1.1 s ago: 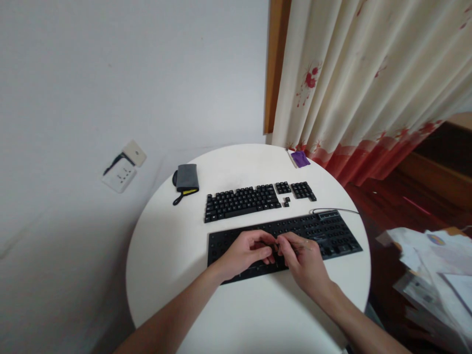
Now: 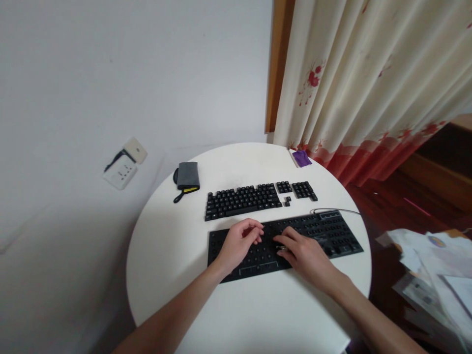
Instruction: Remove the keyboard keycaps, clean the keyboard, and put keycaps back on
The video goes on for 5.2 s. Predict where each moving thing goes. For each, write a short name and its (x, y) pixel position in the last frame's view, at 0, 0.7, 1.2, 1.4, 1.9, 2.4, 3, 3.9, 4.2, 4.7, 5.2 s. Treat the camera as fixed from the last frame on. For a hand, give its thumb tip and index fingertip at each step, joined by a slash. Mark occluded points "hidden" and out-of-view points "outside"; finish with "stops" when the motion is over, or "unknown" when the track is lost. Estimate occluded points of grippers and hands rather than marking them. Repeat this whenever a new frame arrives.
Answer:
wire keycap puller with black handle: (282, 244) (286, 251) (289, 242) hidden hidden hidden hidden (343, 216) (348, 241) (334, 243) (348, 243)
black arrow keycap: (271, 241) (272, 242) (271, 240) (272, 242) (295, 205) (294, 205) (291, 203) stops
left hand: (261, 228)/(264, 228) (273, 246)/(276, 239) (271, 238)/(279, 239) (273, 240)/(277, 231) (259, 222)/(264, 231) stops
right hand: (283, 248)/(273, 243) (273, 232)/(279, 254) (275, 241)/(271, 235) (276, 245)/(266, 240) (298, 206)/(298, 207) (297, 207)/(300, 208) (294, 205)/(297, 206) (348, 203)/(334, 209) (349, 232)/(344, 240) (336, 241)/(336, 252) (348, 231)/(343, 242)

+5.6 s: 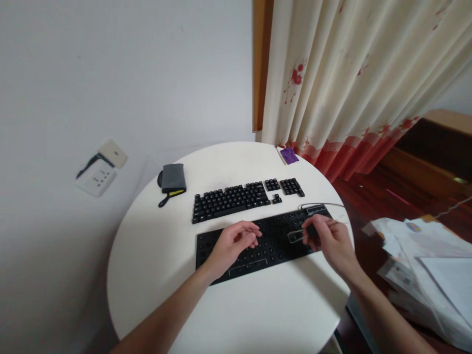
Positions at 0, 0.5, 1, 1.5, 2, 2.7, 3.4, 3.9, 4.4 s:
wire keycap puller with black handle: (305, 233) (266, 240) (268, 235) (265, 236) (268, 232) hidden hidden hidden (349, 235)
black arrow keycap: (293, 237) (259, 240) (260, 237) (257, 238) (254, 235) (282, 199) stops
left hand: (257, 233)/(260, 230) (260, 241)/(263, 235) (261, 243)/(262, 232) (257, 238)/(259, 235) (252, 235)/(255, 230) (242, 220)/(249, 224) (243, 221)/(250, 228) (240, 218)/(247, 228) (240, 217)/(244, 225)
right hand: (312, 215)/(304, 229) (269, 230)/(263, 243) (273, 224)/(268, 235) (267, 225)/(264, 242) (277, 218)/(265, 226) (282, 203)/(280, 201) (287, 200)/(287, 200) (317, 180)/(308, 187) (353, 220)/(346, 229)

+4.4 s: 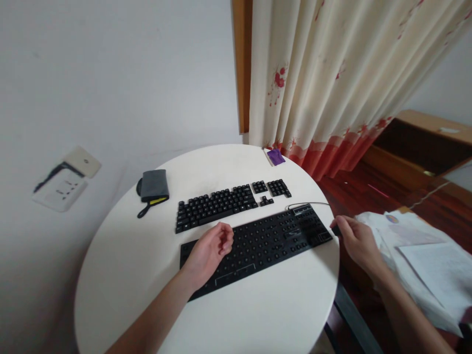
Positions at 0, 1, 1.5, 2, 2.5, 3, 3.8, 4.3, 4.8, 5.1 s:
wire keycap puller with black handle: (333, 233) (314, 233) (318, 237) (330, 235) (256, 247) (257, 247) hidden hidden hidden hidden
wide black keycap: hidden hidden hidden (317, 239) (245, 249) (247, 252) (244, 242) (280, 199) stops
left hand: (225, 224)/(230, 232) (227, 224)/(231, 233) (227, 224)/(231, 232) (228, 225)/(233, 233) (245, 253)/(252, 233) (247, 252)/(251, 249) (244, 244)/(248, 230) (232, 229)/(240, 237) stops
right hand: (336, 218)/(330, 228) (317, 231)/(315, 238) (319, 231)/(319, 241) (334, 217)/(327, 230) (260, 234)/(252, 247) (260, 234)/(256, 249) (256, 242)/(248, 239) (283, 199)/(283, 198) stops

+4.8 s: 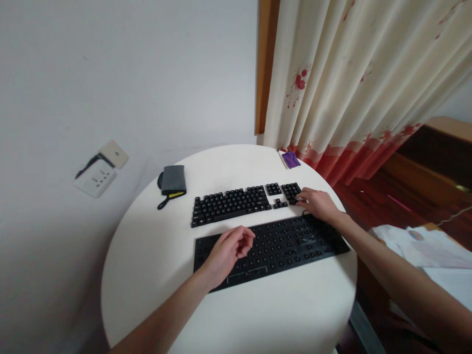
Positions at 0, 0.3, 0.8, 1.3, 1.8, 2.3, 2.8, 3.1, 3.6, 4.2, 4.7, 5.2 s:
wire keycap puller with black handle: hidden hidden hidden (355, 227) (349, 241) (353, 243) (362, 242) (325, 241) (269, 254) (271, 247) hidden hidden
small black keycap: hidden hidden hidden hidden hidden hidden (341, 245) (309, 243) (261, 254) (262, 248) (261, 251) (281, 227)
left hand: (245, 227)/(253, 238) (244, 226)/(253, 237) (244, 226)/(253, 238) (244, 225)/(253, 237) (246, 225)/(253, 236) (245, 226)/(253, 236) (246, 226)/(253, 237) (260, 245)/(264, 234) (263, 253)/(265, 243) (262, 249)/(265, 242) (261, 251)/(260, 239) (252, 234)/(257, 230)
right hand: (298, 203)/(296, 201) (297, 203)/(295, 203) (297, 201)/(294, 201) (363, 213)/(351, 222) (351, 232)/(345, 242) (355, 228)/(348, 240) (364, 224)/(358, 238) (331, 224)/(322, 237) (274, 244)/(270, 258) (276, 235)/(272, 248) (268, 252)/(255, 249) (284, 229)/(281, 227)

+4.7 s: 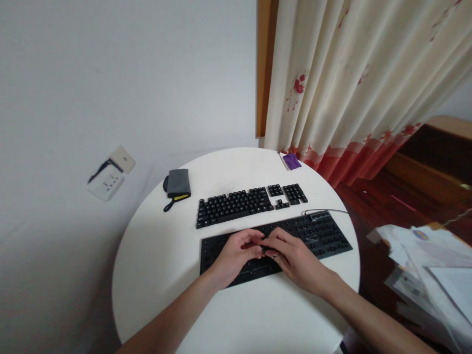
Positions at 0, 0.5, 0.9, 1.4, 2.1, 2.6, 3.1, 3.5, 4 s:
small black keycap: (264, 250) (283, 227) (304, 199) stops
left hand: (264, 249)/(264, 238) (256, 233)/(260, 230) (249, 225)/(257, 234) stops
right hand: (271, 250)/(259, 247) (286, 228)/(283, 226) (305, 197)/(305, 197) (304, 201)/(302, 200) (304, 201)/(303, 201) (304, 201)/(302, 201) (310, 203)/(314, 202) (307, 204)/(311, 203) (304, 203)/(312, 203)

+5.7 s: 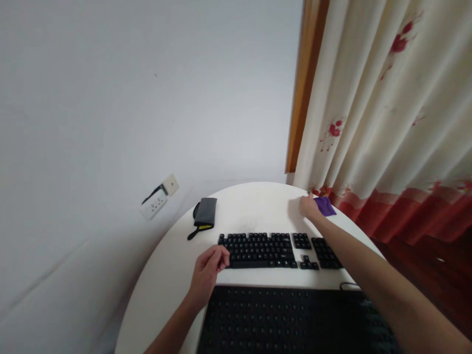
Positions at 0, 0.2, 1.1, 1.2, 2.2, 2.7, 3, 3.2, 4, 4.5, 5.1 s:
gray pouch with strap: (206, 211) (206, 211) (206, 211) (206, 211) (206, 211) (206, 211) (206, 209) (203, 210) (262, 318) outside outside
black keyboard base: (299, 323) (299, 323) (299, 323) (299, 323) (320, 348) (324, 343) stops
left hand: (222, 248)/(226, 258) (220, 248)/(225, 256) (182, 249)/(190, 237) (183, 267)/(191, 250) outside/(208, 312) (215, 214)/(206, 203) (216, 214)/(207, 207) (213, 214)/(207, 210) (249, 318)/(254, 275) outside/(255, 282) outside
right hand: (293, 204)/(296, 200) (297, 204)/(300, 202) (336, 257)/(335, 240) (356, 275)/(355, 256) (395, 319)/(389, 302) unknown

